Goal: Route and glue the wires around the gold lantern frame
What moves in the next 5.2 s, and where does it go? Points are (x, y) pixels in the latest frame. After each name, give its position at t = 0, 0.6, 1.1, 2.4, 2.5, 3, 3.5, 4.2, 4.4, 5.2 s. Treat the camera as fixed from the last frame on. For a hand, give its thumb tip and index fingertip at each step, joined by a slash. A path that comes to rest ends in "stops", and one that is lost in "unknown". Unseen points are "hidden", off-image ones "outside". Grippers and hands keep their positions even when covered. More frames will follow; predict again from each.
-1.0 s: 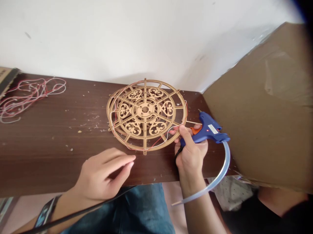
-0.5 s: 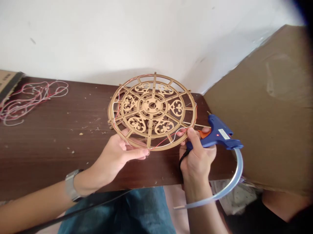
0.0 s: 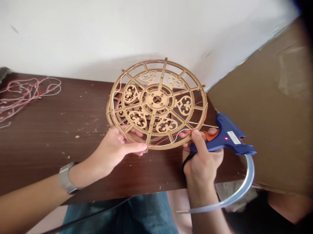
round gold lantern frame with red and white wires: (157, 100) (163, 93) (157, 97) (163, 103) (164, 104) (162, 102) (160, 104) (165, 105) (160, 108) (155, 105)
blue hot glue gun: (228, 137) (227, 140) (218, 140) (227, 146) (228, 147) (228, 147) (216, 145) (224, 147) (223, 146) (245, 162)
left hand: (149, 145)/(143, 137) (147, 146)/(142, 131) (146, 145)/(136, 119) (145, 145)/(136, 112) (144, 144)/(135, 112) (144, 144)/(133, 118) (140, 146)/(125, 123) (146, 143)/(134, 121) (141, 130)/(136, 119) (138, 128)/(135, 115)
right hand: (193, 130)/(206, 132) (192, 133)/(205, 134) (187, 135)/(198, 135) (194, 139)/(205, 140) (195, 140)/(205, 140) (193, 141)/(204, 142) (186, 141)/(195, 141) (190, 143)/(203, 142) (190, 143)/(202, 142) (217, 157)/(215, 156)

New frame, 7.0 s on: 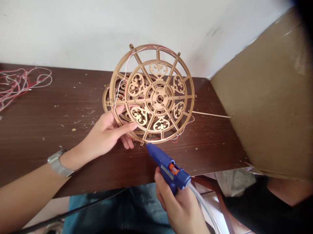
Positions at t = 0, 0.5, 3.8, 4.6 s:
round gold lantern frame with red and white wires: (160, 99) (160, 99) (157, 99) (150, 90)
blue hot glue gun: (168, 168) (167, 171) (202, 173) (217, 124)
left hand: (142, 125)/(140, 106) (143, 125)/(140, 107) (139, 123)/(137, 110) (123, 114)/(118, 110)
right hand: (155, 178)/(157, 183) (154, 177)/(157, 189) (176, 170)/(171, 171) (189, 125)/(197, 128)

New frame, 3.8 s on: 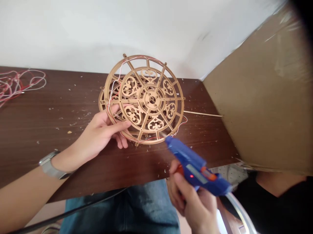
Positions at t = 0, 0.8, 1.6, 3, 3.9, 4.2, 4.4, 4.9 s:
round gold lantern frame with red and white wires: (152, 100) (145, 92) (147, 95) (147, 101) (150, 94) (150, 93) (151, 93) (152, 99)
blue hot glue gun: (196, 170) (209, 123) (224, 125) (213, 125) (221, 125) (218, 126) (213, 126) (205, 125)
left hand: (135, 124)/(133, 111) (119, 116)/(114, 112) (121, 117)/(116, 112) (126, 119)/(126, 105) (125, 119)/(125, 101) (124, 118)/(125, 101) (124, 120)/(125, 100) (121, 120)/(123, 102)
right hand: (172, 169)/(167, 170) (182, 125)/(191, 127) (182, 128)/(201, 124) (173, 133)/(187, 128) (176, 132)/(198, 128) (177, 131)/(198, 129) (175, 131)/(195, 129) (172, 128)/(189, 130)

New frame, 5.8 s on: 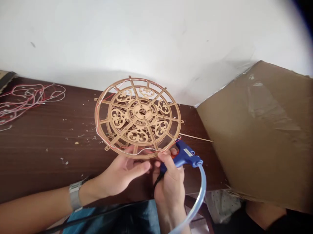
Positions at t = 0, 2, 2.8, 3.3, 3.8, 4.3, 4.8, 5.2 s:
blue hot glue gun: (185, 155) (166, 172) (164, 172) (164, 173) (165, 174) stops
left hand: (151, 163)/(154, 151) (141, 148)/(136, 148) (141, 147)/(137, 151) stops
right hand: (159, 152)/(168, 153) (153, 174)/(153, 176) (152, 173)/(161, 189) (155, 174)/(160, 193) (154, 176)/(162, 192) (153, 174)/(160, 190) (152, 175)/(160, 192) (154, 173)/(160, 192)

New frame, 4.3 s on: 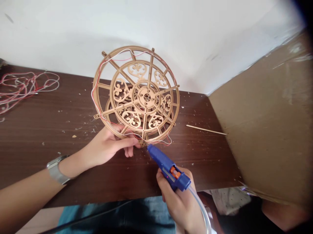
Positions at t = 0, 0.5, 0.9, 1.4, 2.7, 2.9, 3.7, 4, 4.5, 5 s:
round gold lantern frame with red and white wires: (147, 98) (146, 98) (147, 98) (147, 97) (146, 97) (144, 95) (143, 83) (148, 88) (148, 89) (149, 91)
blue hot glue gun: (170, 170) (170, 172) (171, 172) (174, 173) (204, 180) (245, 166) (197, 138) (190, 136) (202, 141) (219, 147)
left hand: (141, 141)/(139, 145) (141, 141)/(139, 146) (141, 141)/(139, 146) (142, 143)/(138, 145) (141, 139)/(138, 145) (137, 138)/(135, 142) (131, 140)/(130, 138) (130, 144)/(132, 144) (130, 143)/(131, 144) (132, 140)/(131, 143)
right hand: (157, 170)/(165, 186) (155, 171)/(164, 188) (158, 169)/(165, 189) (160, 170)/(168, 188) (178, 169)/(173, 165) (215, 154)/(207, 151) (175, 132)/(175, 133) (167, 131)/(168, 129) (176, 136)/(182, 135) (192, 142)/(198, 141)

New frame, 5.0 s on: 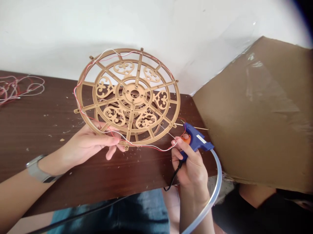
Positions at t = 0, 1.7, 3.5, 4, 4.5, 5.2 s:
round gold lantern frame with red and white wires: (134, 94) (119, 77) (109, 126) (111, 115) (125, 93) (122, 94)
blue hot glue gun: (197, 140) (199, 145) (197, 159) stops
left hand: (120, 139)/(120, 143) (109, 138)/(113, 139) (27, 131)/(47, 114) unknown
right hand: (176, 139)/(182, 137) (197, 154)/(198, 143) (187, 113)/(168, 115) (162, 123)/(155, 122) (157, 137)/(153, 134) (137, 148)/(134, 145)

